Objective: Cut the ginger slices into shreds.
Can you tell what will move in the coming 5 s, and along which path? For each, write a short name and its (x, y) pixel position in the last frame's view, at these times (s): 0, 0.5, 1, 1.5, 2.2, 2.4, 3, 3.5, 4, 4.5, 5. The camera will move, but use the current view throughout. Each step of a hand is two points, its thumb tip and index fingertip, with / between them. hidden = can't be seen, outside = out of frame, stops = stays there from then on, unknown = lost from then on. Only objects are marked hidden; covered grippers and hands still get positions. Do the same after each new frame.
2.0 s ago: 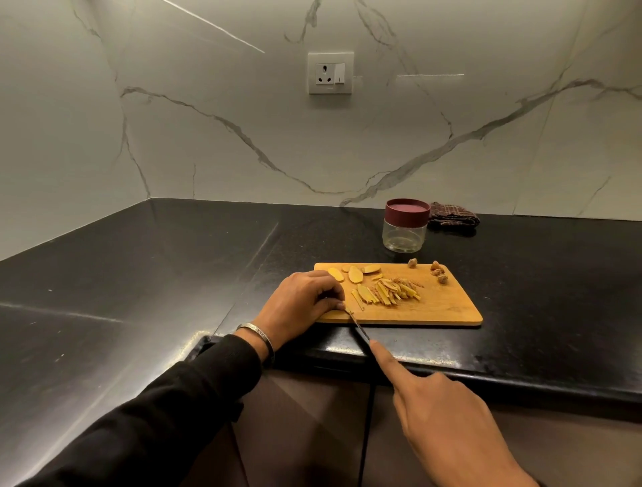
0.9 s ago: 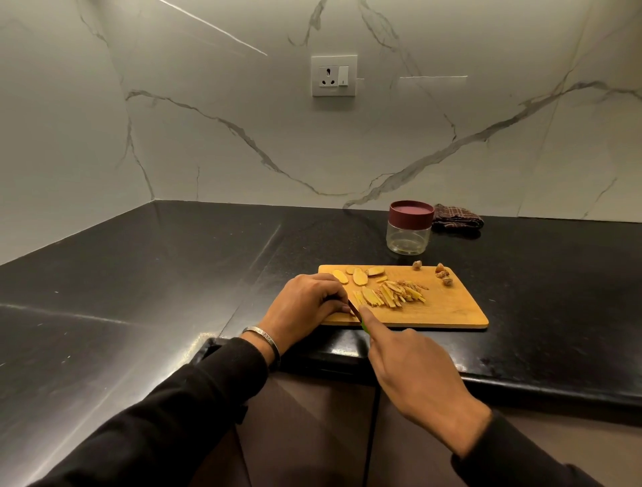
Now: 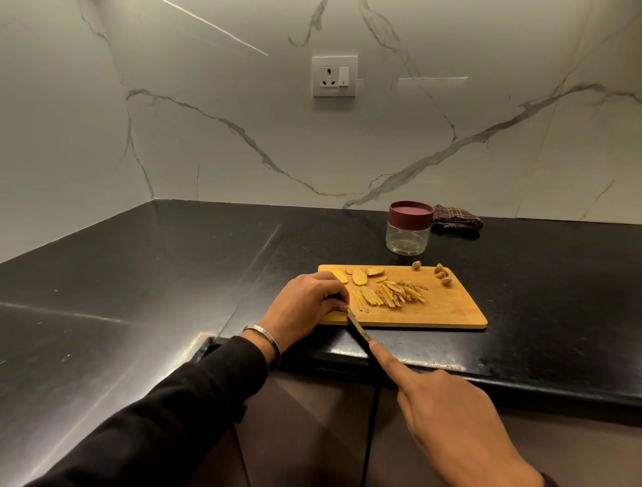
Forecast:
small knife with green handle: (363, 333) (373, 339) (362, 320) (356, 319) (371, 343) (374, 345) (364, 326) (377, 317) (357, 305) (371, 310) (378, 311)
left hand: (345, 302)/(347, 300) (346, 302)/(352, 296) (345, 303)/(348, 299) (343, 302)/(344, 299) (346, 301)/(357, 291) (345, 299)/(356, 284) (336, 288)/(345, 285) (331, 280)/(340, 281) (333, 280)/(341, 278) (338, 284)/(349, 278) (338, 280)/(340, 279)
right hand: (397, 372)/(372, 319) (394, 362)/(379, 312) (368, 331)/(362, 289) (368, 338)/(362, 294) (398, 385)/(377, 329) (395, 379)/(377, 326) (382, 356)/(372, 305) (388, 331)/(385, 287) (368, 323)/(365, 279) (381, 327)/(379, 282) (392, 323)/(387, 281)

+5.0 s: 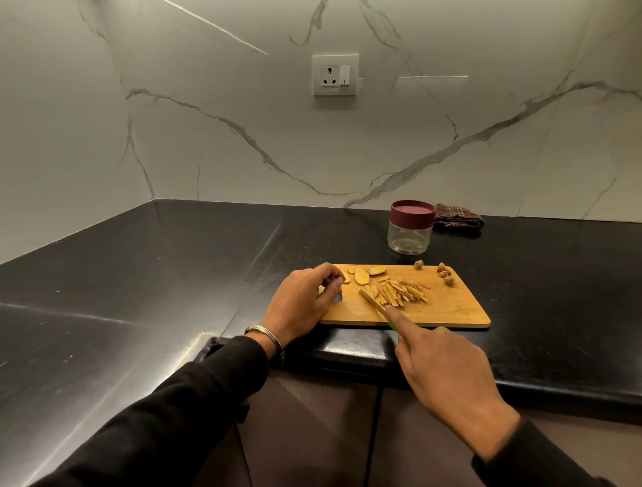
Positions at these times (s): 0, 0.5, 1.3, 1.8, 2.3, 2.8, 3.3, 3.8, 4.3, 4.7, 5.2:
small knife with green handle: (381, 310) (380, 312) (383, 306) (382, 304) (385, 307) (382, 310) (373, 307) (367, 310) (374, 329) (378, 331) (384, 316)
ginger slice: (346, 278) (346, 278) (346, 278) (342, 276) (353, 294) (355, 302) stops
left hand: (340, 279)/(343, 278) (343, 282)/(343, 281) (340, 281)/(338, 280) (347, 279)/(343, 265) (359, 301)/(357, 290) (362, 307)/(359, 297) (358, 298)/(364, 296) (359, 292)/(366, 293) (359, 295)/(362, 294) (353, 299)/(370, 294) (356, 299)/(358, 298)
right hand: (395, 323)/(390, 281) (392, 324)/(389, 282) (395, 322)/(388, 282) (395, 321)/(388, 283) (396, 320)/(390, 282) (392, 320)/(384, 283) (376, 316)/(369, 279) (368, 311)/(362, 277) (392, 359)/(382, 307) (406, 372)/(393, 315) (396, 346)/(392, 295)

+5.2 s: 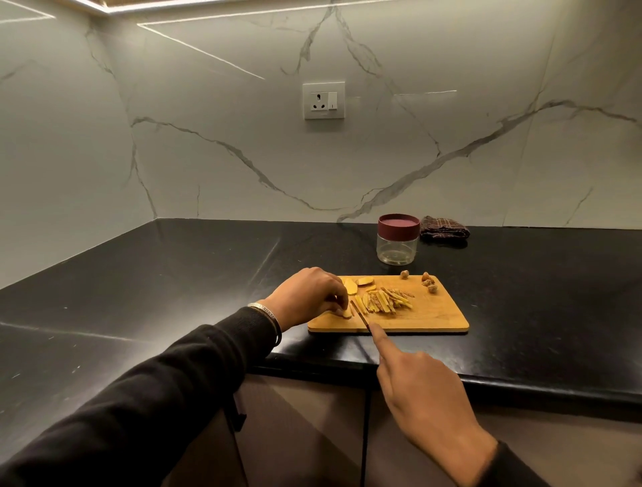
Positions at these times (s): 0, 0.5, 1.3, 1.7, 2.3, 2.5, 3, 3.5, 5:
small knife with green handle: (365, 321) (349, 309) (358, 329) (360, 331) (364, 325) (358, 320) (348, 313) (358, 337) (366, 334)
right hand: (376, 349)/(373, 302) (353, 321)/(349, 289) (389, 362)/(366, 311) (386, 358)/(373, 310) (377, 349)/(372, 304) (364, 336)/(358, 300) (351, 323)/(347, 291) (381, 367)/(366, 316) (384, 355)/(376, 310)

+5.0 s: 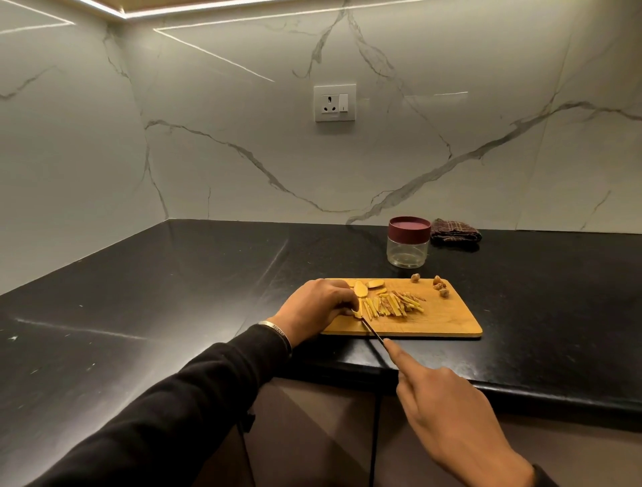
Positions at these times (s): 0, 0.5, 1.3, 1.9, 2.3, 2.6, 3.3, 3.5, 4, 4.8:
small knife with green handle: (378, 337) (374, 324) (364, 316) (364, 321) (379, 345) (381, 346) (370, 332) (362, 330) (366, 322) (388, 308)
left hand: (354, 309)/(360, 308) (351, 308)/(356, 309) (348, 309)/(355, 308) (347, 309)/(353, 308) (347, 307)/(354, 309) (347, 309)/(362, 307) (344, 303)/(359, 296) (347, 303)/(353, 292) (342, 298)/(346, 291) (340, 293)/(344, 286)
right hand: (397, 360)/(388, 313) (383, 333)/(375, 298) (371, 320)/(359, 293) (375, 332)/(362, 298) (406, 371)/(386, 321) (409, 376)/(388, 327) (389, 354)/(377, 308) (378, 350)/(370, 305) (379, 342)/(373, 298) (396, 319)/(394, 285)

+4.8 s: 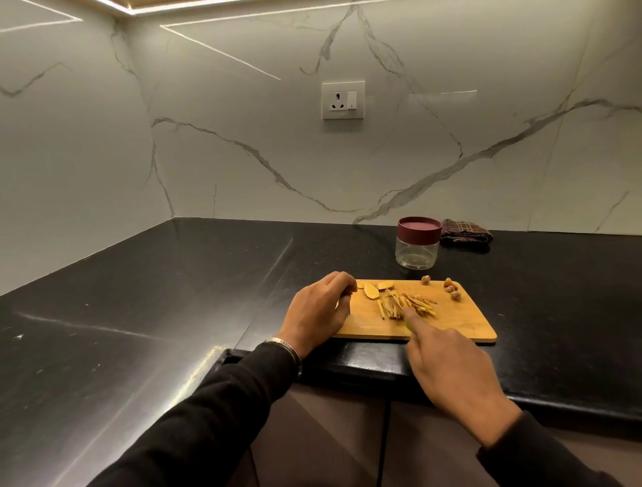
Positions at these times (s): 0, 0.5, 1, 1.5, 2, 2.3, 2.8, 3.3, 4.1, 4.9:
small knife with green handle: (399, 311) (383, 321) (392, 319) (391, 322) (392, 321) (393, 322) (394, 324) (393, 323) (385, 321) (391, 337)
ginger slice: (371, 291) (371, 291) (371, 291) (371, 291) (369, 295) (369, 303) (371, 318) (371, 315) (376, 323) (376, 323)
left hand: (349, 295)/(353, 288) (349, 295)/(354, 290) (350, 295)/(353, 290) (370, 291)/(376, 270) (367, 292)/(369, 288) (352, 284)/(355, 275) (371, 309)/(369, 301) (383, 323)/(379, 309) (373, 314)/(377, 311) (370, 315)/(373, 313)
right hand: (407, 323)/(405, 288) (390, 335)/(387, 294) (399, 332)/(395, 295) (400, 335)/(394, 300) (402, 333)/(396, 298) (402, 333)/(396, 296) (402, 334)/(395, 297) (400, 333)/(395, 298) (388, 329)/(381, 293) (414, 362)/(398, 313)

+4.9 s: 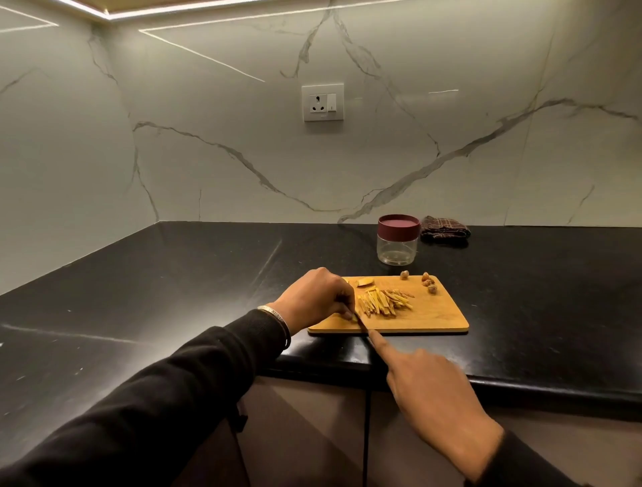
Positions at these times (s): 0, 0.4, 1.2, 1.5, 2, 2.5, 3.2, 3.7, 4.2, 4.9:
small knife with green handle: (367, 329) (373, 329) (362, 320) (358, 319) (363, 324) (363, 324) (374, 334) (397, 336) (383, 321) (359, 319)
wooden cutting board: (388, 303) (388, 303) (388, 303) (388, 303) (399, 311) stops
left hand: (350, 310)/(352, 309) (350, 310)/(366, 302) (351, 310)/(354, 308) (350, 309)/(353, 307) (355, 312)/(359, 311) (358, 313)/(360, 311) (355, 314)/(356, 314) (356, 316)/(358, 315) (357, 316)/(359, 314) (355, 312)/(360, 309)
right hand: (388, 352)/(373, 306) (402, 354)/(381, 306) (366, 325)/(357, 293) (362, 326)/(353, 293) (368, 336)/(361, 299) (367, 336)/(363, 299) (403, 356)/(384, 307) (406, 356)/(395, 324) (391, 331)/(377, 295) (363, 328)/(355, 295)

